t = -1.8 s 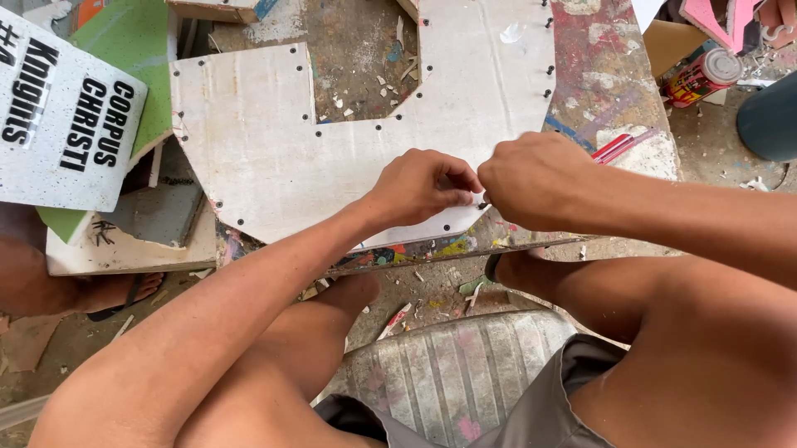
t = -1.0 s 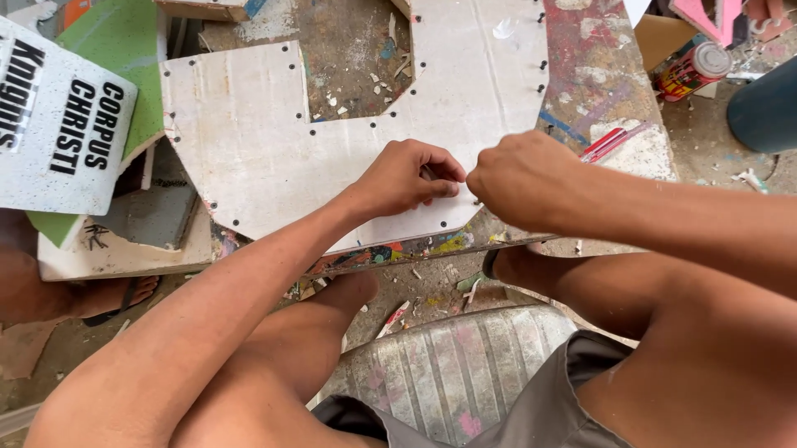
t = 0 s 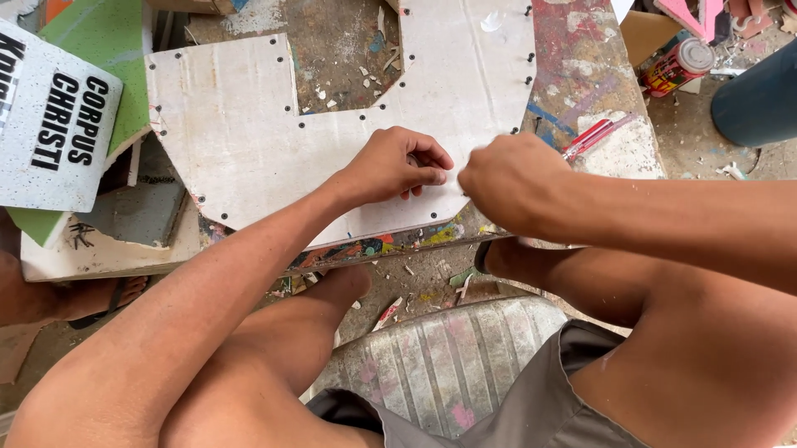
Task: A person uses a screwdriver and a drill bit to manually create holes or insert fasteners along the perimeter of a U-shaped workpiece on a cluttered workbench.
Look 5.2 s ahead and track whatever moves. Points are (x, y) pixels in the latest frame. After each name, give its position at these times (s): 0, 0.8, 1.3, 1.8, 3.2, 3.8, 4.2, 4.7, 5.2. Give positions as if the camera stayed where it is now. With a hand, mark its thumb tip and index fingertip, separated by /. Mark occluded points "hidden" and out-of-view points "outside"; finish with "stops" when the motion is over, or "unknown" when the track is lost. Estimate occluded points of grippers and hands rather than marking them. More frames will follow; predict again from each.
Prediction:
black drill bit: hidden (469, 194) hidden hidden hidden (514, 118) (552, 93) (540, 100) (548, 84)
left hand: (439, 179)/(447, 171) (443, 178)/(451, 170) (441, 176)/(449, 170) (438, 180)/(446, 171) (441, 178)/(448, 171) (444, 175)/(446, 174) (465, 194)/(444, 171) (443, 155)/(440, 162) (443, 155)/(439, 162)
right hand: (489, 184)/(504, 198) (496, 183)/(505, 191) (487, 182)/(496, 183) (488, 189)/(508, 202) (481, 189)/(482, 186) (540, 118)/(554, 121) (569, 99)/(582, 109) (559, 106)/(572, 114) (556, 91)/(574, 99)

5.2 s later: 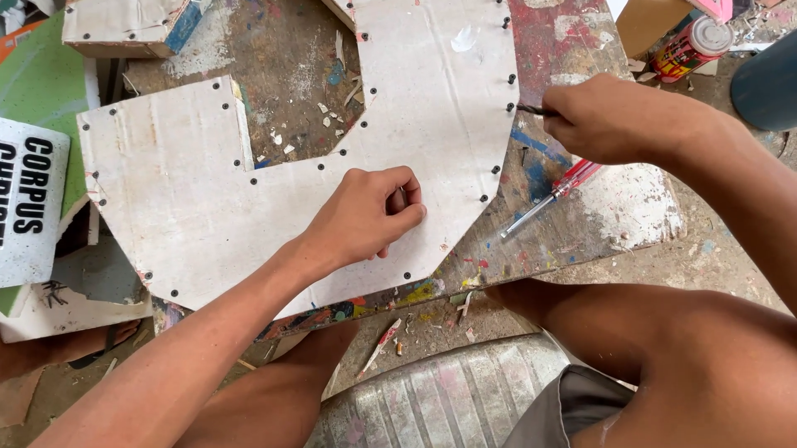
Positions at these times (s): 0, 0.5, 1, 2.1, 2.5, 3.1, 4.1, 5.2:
black drill bit: (537, 111) (523, 133) (429, 142) (451, 171) (433, 203) (435, 238) (426, 245) (430, 250)
left hand: (415, 210)/(410, 219) (417, 213)/(415, 221) (422, 170)/(439, 169) (425, 188)/(435, 195) (436, 202)/(443, 184) (414, 190)/(427, 185) stops
right hand: (547, 121)/(569, 126) (516, 138)/(535, 155) (437, 150)/(435, 126) (455, 176)/(432, 156) (448, 199)/(447, 203) (444, 239)/(442, 241) (447, 235)/(466, 240) (448, 249)/(449, 248)

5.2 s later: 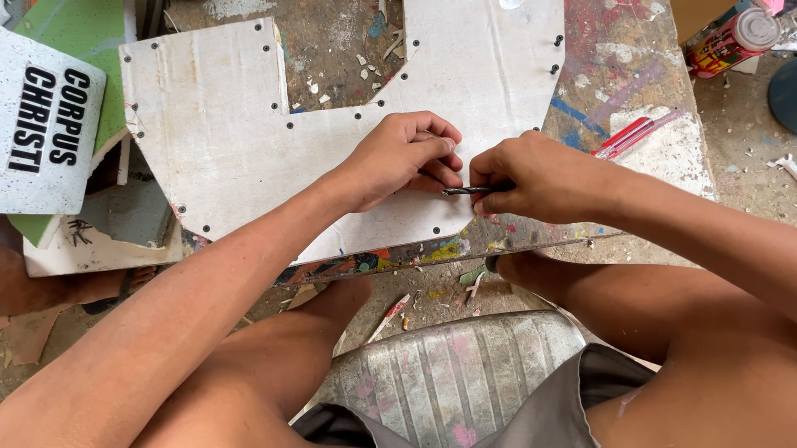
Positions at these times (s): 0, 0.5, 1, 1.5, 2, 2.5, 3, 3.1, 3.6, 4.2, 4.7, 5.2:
red-handled screwdriver: (619, 139) (619, 139) (619, 139) (595, 150) (599, 133) (571, 149) (556, 160) (559, 159) (614, 80) (486, 9) outside outside
black drill bit: (476, 189) (487, 187) (491, 119) (493, 96) stops
left hand: (451, 147)/(464, 145) (451, 147)/(462, 146) (457, 155)/(462, 156) (471, 196)/(479, 198) (475, 198)/(477, 200) (472, 199)/(479, 200) (471, 199)/(479, 200) (473, 199)/(477, 201) (498, 165)/(502, 180) (481, 61)/(501, 50) outside outside
right hand: (480, 206)/(480, 207) (494, 196)/(490, 193) (522, 107)/(520, 112) (639, 147)/(628, 135) (641, 125)/(624, 96) (609, 137)/(585, 109) (607, 146)/(560, 127) (604, 144)/(556, 125) (689, 33)/(660, 18) (661, 26)/outside (683, 8)/(667, 23) outside

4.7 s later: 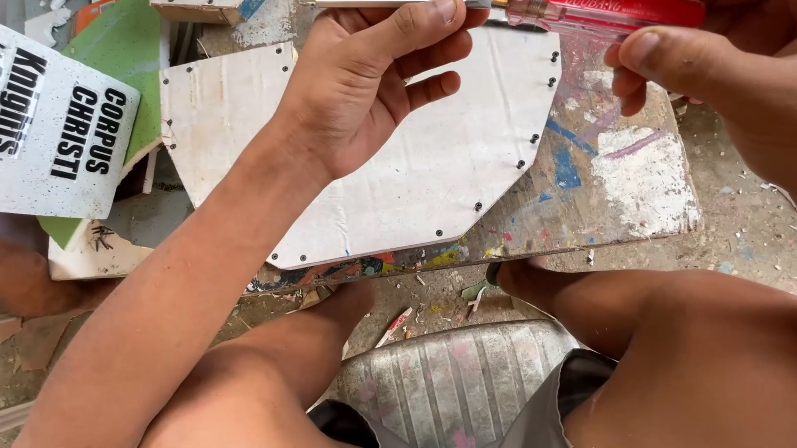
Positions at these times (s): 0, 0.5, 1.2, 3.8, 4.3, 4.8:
red-handled screwdriver: (548, 11) outside (453, 53) (482, 62) (470, 49) (472, 28)
left hand: (449, 17)/(457, 7) outside outside unknown
right hand: (638, 46)/(629, 57) (536, 14)/(524, 12) (469, 89)/(466, 115) (482, 114)/(527, 110) (500, 71)/(477, 132) (484, 58)/(493, 75)

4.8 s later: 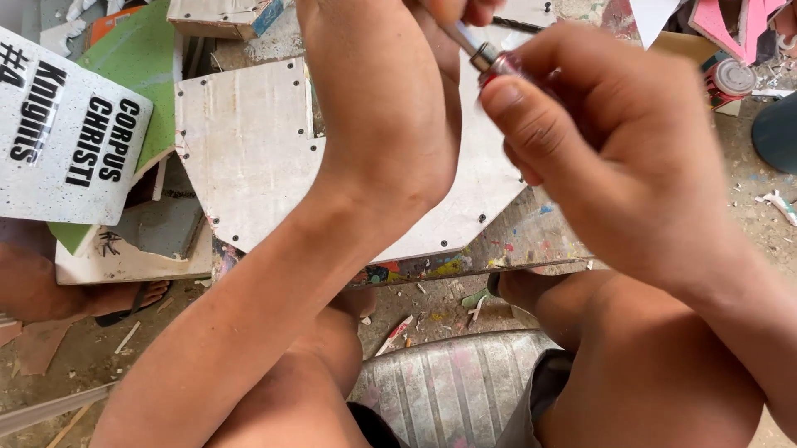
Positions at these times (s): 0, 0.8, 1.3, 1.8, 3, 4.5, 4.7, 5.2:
red-handled screwdriver: (496, 65) (514, 161) (506, 170) (508, 179) (509, 194) (514, 196) (521, 195) (516, 204)
right hand: (503, 88)/(510, 103) (497, 149)/(522, 154) (488, 163)/(510, 162) (524, 190)/(510, 159) (526, 197)/(534, 183) (530, 203)/(544, 176) (507, 184)/(589, 189) (507, 187)/(591, 195)

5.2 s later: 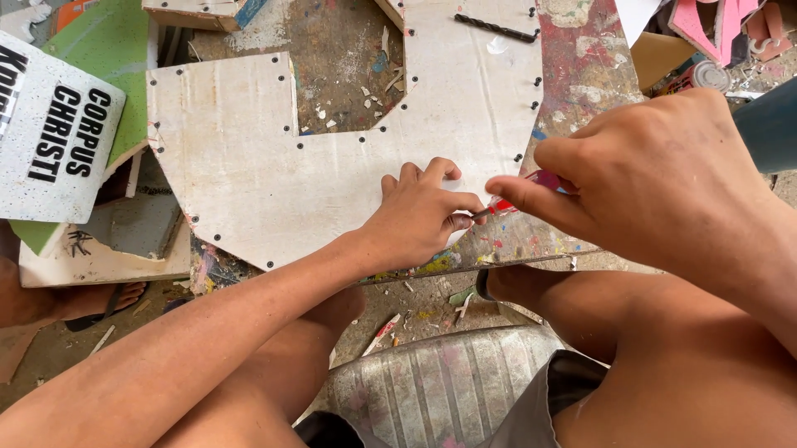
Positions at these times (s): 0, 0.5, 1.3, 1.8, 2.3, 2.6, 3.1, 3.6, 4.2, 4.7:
left hand: (471, 216)/(483, 222) (471, 216)/(482, 223) (465, 214)/(483, 222) (469, 215)/(486, 218) (479, 218)/(483, 220) (481, 218)/(481, 222) (473, 216)/(470, 209) outside/(571, 423) (526, 368)/(514, 357) (455, 260)/(434, 260)
right hand: (505, 181)/(588, 189) (504, 184)/(584, 181) (506, 190)/(565, 188) (518, 174)/(595, 188) (507, 181)/(588, 182) (520, 190)/(542, 171) (522, 175)/(576, 164) (523, 193)/(554, 180) (501, 188)/(575, 173) (507, 197)/(584, 182)

